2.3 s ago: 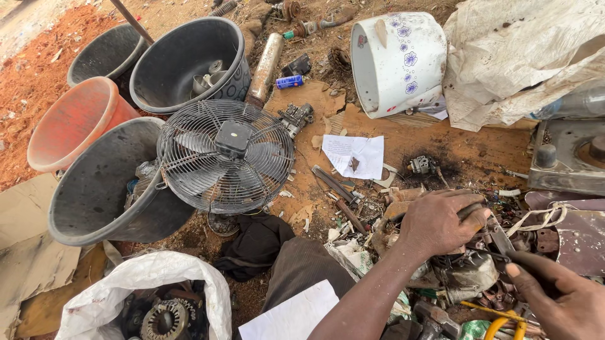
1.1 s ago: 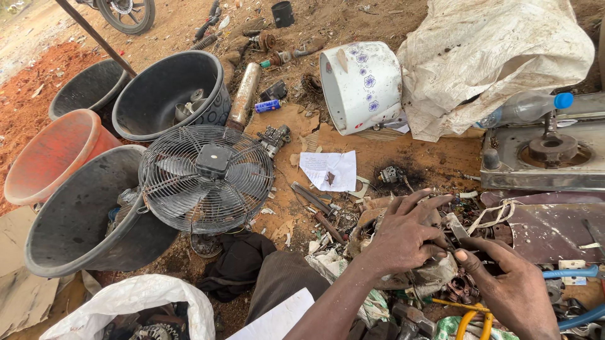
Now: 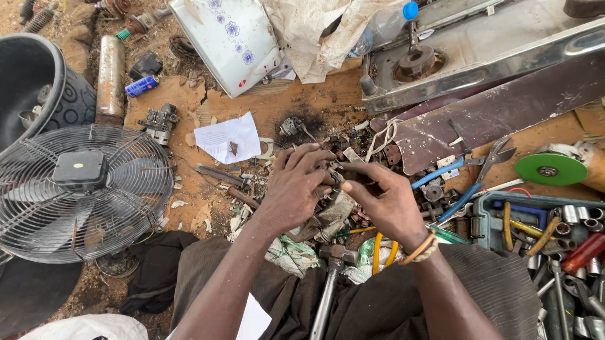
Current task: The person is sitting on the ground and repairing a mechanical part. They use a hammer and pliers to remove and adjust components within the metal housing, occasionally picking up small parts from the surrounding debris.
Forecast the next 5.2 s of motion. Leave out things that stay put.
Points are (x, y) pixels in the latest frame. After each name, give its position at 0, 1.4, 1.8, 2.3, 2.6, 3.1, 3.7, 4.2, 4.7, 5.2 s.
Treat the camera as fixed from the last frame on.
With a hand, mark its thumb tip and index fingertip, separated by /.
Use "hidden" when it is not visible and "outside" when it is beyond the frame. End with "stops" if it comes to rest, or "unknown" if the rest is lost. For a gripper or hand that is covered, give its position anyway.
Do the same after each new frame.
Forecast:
small metal hex key: (336, 177) (318, 191) (312, 190) (316, 183) (316, 187) (321, 182) (323, 183) (323, 195) (317, 191) (321, 185)
left hand: (331, 193)/(329, 186) (317, 204)/(315, 192) (313, 201)/(315, 191) (315, 203)/(309, 194) (314, 206)/(311, 193) (313, 204)/(307, 189) (315, 204)/(309, 192) (314, 205)/(307, 194) (311, 205)/(304, 191) (314, 206)/(301, 191)
right hand: (344, 188)/(347, 169) (331, 192)/(322, 181) (320, 203)/(307, 193) (322, 197)/(327, 178) (328, 190)/(318, 176) (331, 175)/(328, 184) (333, 179)/(329, 188) (316, 201)/(323, 190) (304, 208)/(313, 192) (300, 201)/(307, 197)

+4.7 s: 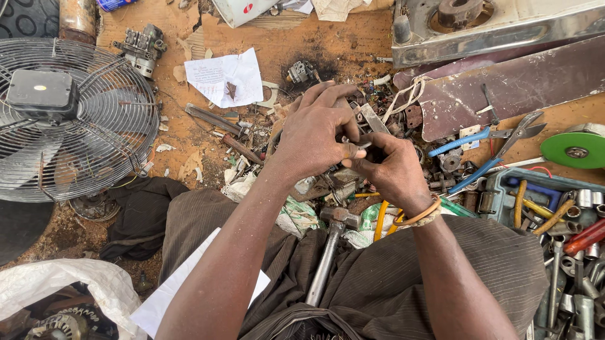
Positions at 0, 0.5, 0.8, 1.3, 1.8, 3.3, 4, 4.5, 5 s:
small grimy metal engine: (323, 175) (323, 175) (323, 175) (323, 175) (323, 175) (323, 175) (325, 165) (328, 162) (333, 166)
small metal hex key: (364, 145) (369, 139) (360, 130) (327, 105) (337, 107) (378, 145) (381, 145) (369, 157) (357, 157)
left hand: (358, 160)/(350, 144) (364, 161)/(349, 143) (365, 144)/(347, 130) (345, 107)/(331, 94) (344, 133)/(332, 120) (344, 131)/(343, 107) (338, 132)/(338, 108) (337, 129)/(337, 106) (343, 127)/(343, 102)
right hand: (346, 163)/(354, 147) (338, 155)/(346, 151) (343, 148)/(352, 155) (302, 195)/(323, 168) (323, 156)/(347, 124) (369, 154)/(381, 134) (379, 151)/(383, 138) (361, 158)/(376, 148) (367, 169)/(366, 163)

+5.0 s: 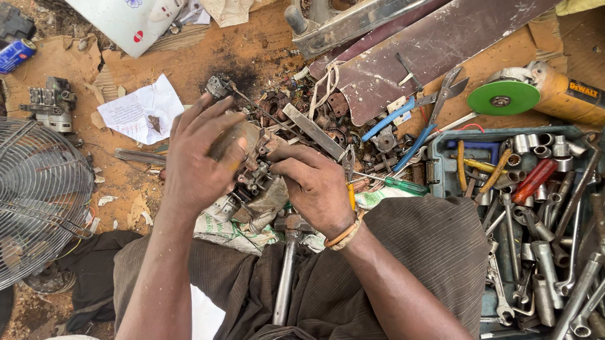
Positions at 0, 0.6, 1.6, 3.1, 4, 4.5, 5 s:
small metal hex key: (268, 165) (274, 156) (280, 154) (275, 158) (272, 145) (274, 145) (268, 157)
left hand: (246, 140)/(241, 116) (264, 161)/(272, 155) (267, 165)/(265, 158) (264, 164)/(266, 154) (262, 169)/(265, 156) (263, 170)/(262, 160) (264, 169)/(262, 161)
right hand: (283, 172)/(276, 169) (286, 173)/(280, 156) (285, 159)/(288, 147) (277, 184)/(278, 180) (278, 159)/(284, 144) (281, 159)/(287, 145) (279, 177)/(280, 149)

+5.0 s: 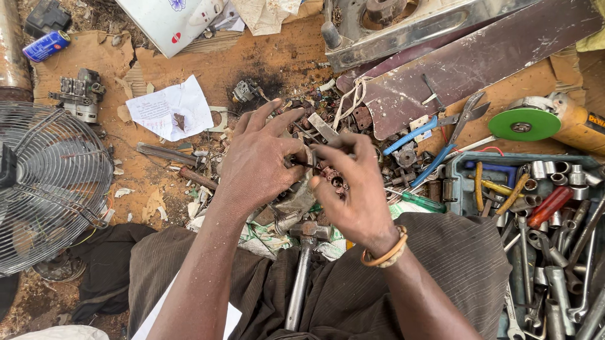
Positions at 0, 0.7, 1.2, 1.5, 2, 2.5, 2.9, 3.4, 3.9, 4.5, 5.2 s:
small metal hex key: (308, 163) (304, 167) (307, 163) (307, 161) (315, 154) (319, 155) (319, 158) (317, 160) (312, 164) (316, 162) (312, 157)
left hand: (301, 175)/(301, 168) (301, 178)/(301, 166) (306, 178)/(311, 162) (305, 176)/(312, 158) (314, 175)/(315, 162) (310, 172)/(301, 164) (313, 179)/(303, 166) (314, 175)/(314, 163) (316, 177)/(308, 158) (315, 171)/(300, 161) (330, 162)/(314, 157)
right hand: (320, 184)/(321, 157) (307, 185)/(314, 165) (317, 171)/(314, 148) (320, 179)/(312, 181) (317, 169)/(319, 159) (341, 150)/(342, 141) (331, 157)/(330, 150) (323, 159)/(321, 155) (316, 170)/(313, 158) (308, 168)/(309, 157) (298, 169)/(297, 160)

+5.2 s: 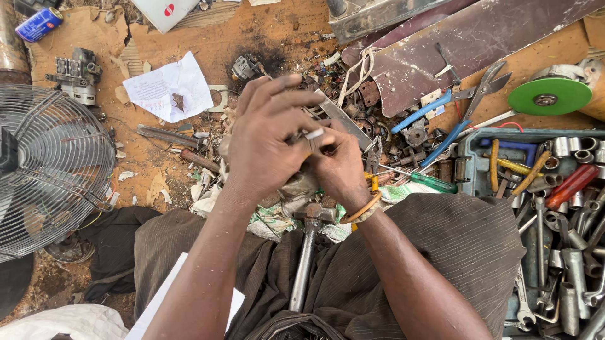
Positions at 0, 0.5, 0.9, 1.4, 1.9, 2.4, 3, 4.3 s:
small grimy metal engine: (291, 178) (291, 178) (291, 178) (291, 178) (291, 178) (291, 178) (291, 178) (266, 150)
small metal hex key: (313, 134) (280, 113) (265, 101) (271, 82) (309, 144) (354, 218) (477, 157) hidden
left hand: (332, 139)/(316, 134) (307, 125)/(284, 119) (298, 110)/(277, 110) (291, 93)/(271, 70) (290, 178)/(283, 159) (353, 248)/(356, 229) (326, 185)/(326, 161) (256, 119)/(262, 95)
right hand: (300, 148)/(299, 138) (294, 140)/(293, 140) (330, 126)/(327, 122) (91, 333)/(105, 284) (285, 202)/(299, 165) (358, 238)/(362, 221) (477, 171)/(490, 149) (257, 217)/(302, 140)

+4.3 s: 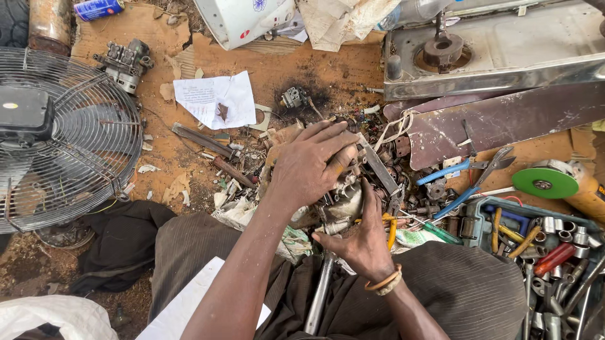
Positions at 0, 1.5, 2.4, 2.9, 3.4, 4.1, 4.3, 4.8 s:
small grimy metal engine: (321, 179) (313, 161) (314, 163) (303, 159) (307, 165) (300, 158) (299, 159) (304, 167)
flat steel chisel bar: (377, 164) (377, 164) (377, 164) (377, 164) (377, 164) (367, 173) (384, 199) (339, 218)
left hand: (351, 156)/(355, 136) (341, 220)/(326, 199) (335, 217)/(322, 200) (314, 175)/(295, 163) (285, 175)/(270, 152) (285, 188)/(250, 151) (287, 183)/(239, 148) (310, 208)/(266, 163)
right hand: (314, 240)/(368, 179) (355, 205)/(366, 175) (366, 192)/(364, 189) (337, 203)/(351, 179) (398, 176)/(364, 180) (374, 179)/(387, 180) (388, 210)/(383, 207) (342, 236)/(356, 228)

